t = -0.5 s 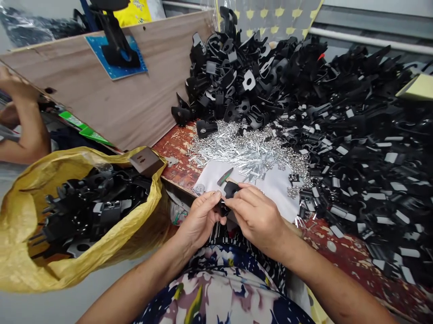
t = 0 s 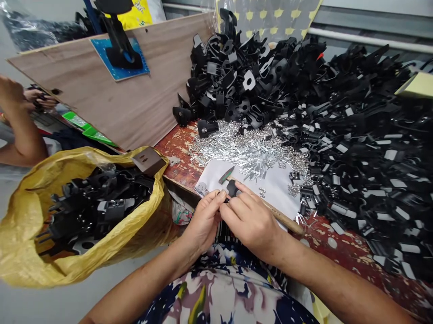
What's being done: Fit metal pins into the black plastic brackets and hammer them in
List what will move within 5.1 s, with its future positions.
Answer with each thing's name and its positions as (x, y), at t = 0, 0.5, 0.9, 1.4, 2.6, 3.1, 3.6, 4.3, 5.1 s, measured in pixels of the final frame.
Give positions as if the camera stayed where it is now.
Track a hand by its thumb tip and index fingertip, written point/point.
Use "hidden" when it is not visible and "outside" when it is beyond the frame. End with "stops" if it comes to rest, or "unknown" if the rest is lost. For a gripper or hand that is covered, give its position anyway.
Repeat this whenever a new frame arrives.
small hammer with green head and wooden handle: (257, 199) (251, 195) (272, 203) (255, 211) (256, 191) (257, 192) stops
black plastic bracket: (230, 191) (214, 212) (221, 209) (222, 210) hidden hidden hidden hidden hidden
black plastic bracket: (207, 128) (207, 128) (207, 128) (207, 128) (213, 124) (222, 151) (226, 179) (240, 194) (265, 204)
small black plastic clip: hidden hidden hidden hidden hidden hidden (337, 216) (346, 209) (265, 210)
left hand: (229, 194)/(225, 202) (211, 199)/(216, 199) (217, 195)/(224, 201) (215, 194)/(223, 202) (213, 130)/(213, 122) (227, 167)/(223, 159) (214, 182)/(207, 178) (242, 202)/(235, 212) (268, 211)/(271, 218)
right hand: (225, 208)/(223, 216) (267, 209)/(277, 211) (292, 232)/(289, 210) (280, 234)/(270, 213) (255, 211)/(254, 195) (248, 217)/(251, 200) (344, 225)/(331, 215) (343, 209)/(333, 196) (272, 214)/(262, 201)

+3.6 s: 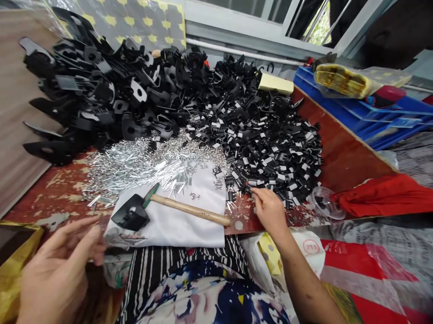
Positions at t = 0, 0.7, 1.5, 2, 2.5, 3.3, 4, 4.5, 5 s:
black plastic bracket: (131, 213) (153, 221) (177, 219) (166, 219) (171, 220) (159, 226) (142, 221) (142, 223) (139, 221)
small black plastic clip: (249, 190) (245, 185) (177, 226) (161, 231) (168, 231) (151, 239) (126, 239) (136, 241) (133, 242)
thin metal pin: hidden hidden hidden hidden hidden hidden (155, 204) (132, 235) (133, 236)
left hand: (106, 229)/(97, 227) (151, 231)/(153, 243) (175, 228)/(185, 230) (162, 234)/(166, 236) (169, 231)/(171, 240) (154, 238)/(150, 251) (121, 222)/(135, 230) (130, 225)/(145, 228) (129, 225)/(138, 234)
right hand: (254, 195)/(247, 190) (243, 186)/(235, 179) (189, 224)/(171, 218) (196, 198)/(195, 199) (190, 207)/(185, 210) (168, 188)/(166, 194) (163, 197)/(160, 202) (144, 228)/(141, 236) (152, 229)/(138, 237)

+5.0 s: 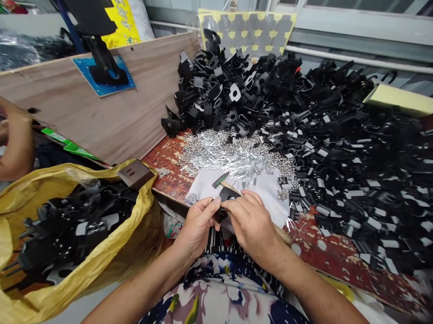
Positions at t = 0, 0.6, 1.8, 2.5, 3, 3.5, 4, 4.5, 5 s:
small hammer with green head and wooden handle: (238, 193) (238, 193) (254, 205) (238, 208) (251, 214) stops
black plastic bracket: (226, 200) (228, 214) (210, 216) (209, 218) (277, 176) hidden hidden hidden hidden
left hand: (224, 200)/(222, 210) (223, 201)/(224, 209) (206, 204)/(215, 210) (203, 205)/(208, 209) (215, 204)/(218, 203) (207, 195)/(212, 204) unknown
right hand: (235, 211)/(224, 212) (230, 210)/(228, 215) (262, 221)/(252, 200) (248, 218)/(238, 202) (275, 185)/(265, 187) (269, 120)/(268, 121) (237, 105)/(242, 100) (205, 119)/(214, 113) (237, 116)/(237, 116)

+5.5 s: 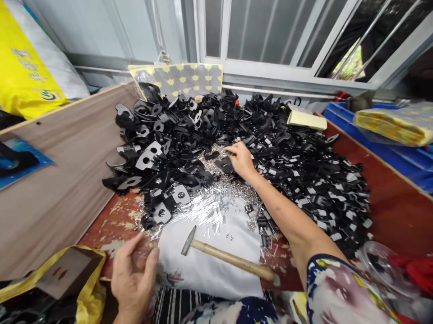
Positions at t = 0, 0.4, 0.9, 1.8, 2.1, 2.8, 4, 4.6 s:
black plastic bracket: hidden (201, 288) (199, 267) (223, 250) (202, 245) (209, 253) (192, 257) (190, 267)
small black plastic clip: hidden hidden (251, 182) (221, 257) (195, 256) (211, 271) (178, 270) (187, 275)
thin metal pin: hidden hidden hidden hidden hidden hidden (226, 201) (188, 266)
left hand: (160, 244)/(146, 229) (208, 265)/(202, 238) (187, 269)/(195, 270) (224, 259)/(226, 261) (198, 255)/(200, 255) (219, 283)/(214, 286) (173, 253)/(186, 262) (186, 256)/(193, 256)
right hand: (228, 159)/(221, 155) (222, 230)/(212, 224) (250, 186)/(244, 184) (229, 263)/(217, 251) (238, 223)/(232, 227) (224, 265)/(225, 257) (231, 205)/(225, 203) (197, 260)/(192, 269)

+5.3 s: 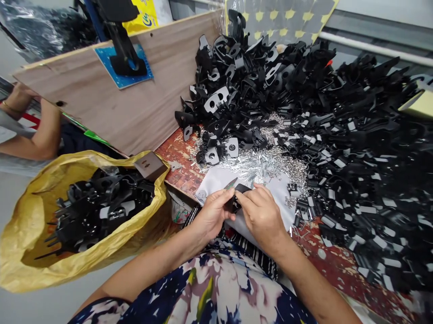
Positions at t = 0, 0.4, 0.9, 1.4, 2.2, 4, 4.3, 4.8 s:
small hammer with green head and wooden handle: (244, 195) (244, 195) (244, 195) (244, 195) (248, 216) (260, 203) stops
black plastic bracket: (238, 195) (241, 204) (241, 200) (228, 208) (217, 218) hidden hidden hidden
black plastic bracket: (211, 156) (211, 156) (211, 156) (211, 156) (211, 156) (198, 161) (206, 163) (264, 210)
small black plastic clip: hidden hidden hidden hidden hidden (287, 189) (297, 180) (267, 203)
left hand: (235, 190)/(237, 195) (236, 190)/(238, 194) (237, 192)/(239, 194) (232, 218)/(222, 211) (213, 203)/(221, 207) (199, 153)/(194, 157) (199, 155)/(197, 161) (271, 211)/(268, 212)
right hand: (243, 201)/(233, 194) (246, 197)/(244, 202) (244, 202)/(242, 204) (237, 213)/(233, 217) (265, 228)/(255, 210) (292, 190)/(293, 189) (303, 185)/(294, 182) (276, 201)/(268, 196)

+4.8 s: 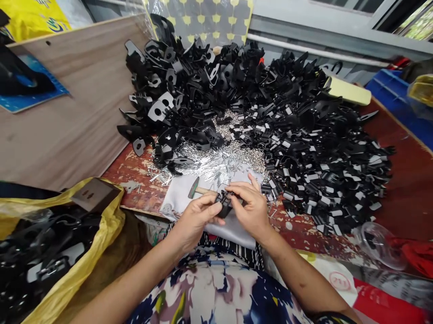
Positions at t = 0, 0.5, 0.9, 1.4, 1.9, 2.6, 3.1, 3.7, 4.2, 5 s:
small hammer with green head and wooden handle: (213, 194) (213, 194) (213, 194) (213, 194) (213, 194) (213, 194) (213, 194) (223, 201) (217, 215) (225, 195)
black plastic bracket: (224, 205) (220, 205) (210, 195) (222, 216) (210, 201) (201, 209) (202, 202) (181, 225) (181, 225) (199, 217)
small black plastic clip: (224, 198) (220, 202) (207, 203) (220, 222) (201, 209) (201, 212) (199, 209) hidden hidden hidden
left hand: (226, 205)/(226, 206) (221, 206)/(222, 209) (209, 205)/(207, 209) (226, 230)/(223, 238) (205, 205)/(198, 213) (201, 195)/(204, 200) (193, 197)/(200, 203) (181, 212)/(183, 214) (177, 212)/(187, 218) (182, 198)/(193, 196)
right hand: (232, 193)/(225, 191) (224, 208)/(216, 202) (260, 177)/(257, 176) (225, 240)/(229, 225) (231, 177)/(226, 179) (210, 201)/(210, 207) (211, 204)/(208, 211) (238, 210)/(241, 207) (240, 227)/(226, 213) (209, 227)/(205, 224)

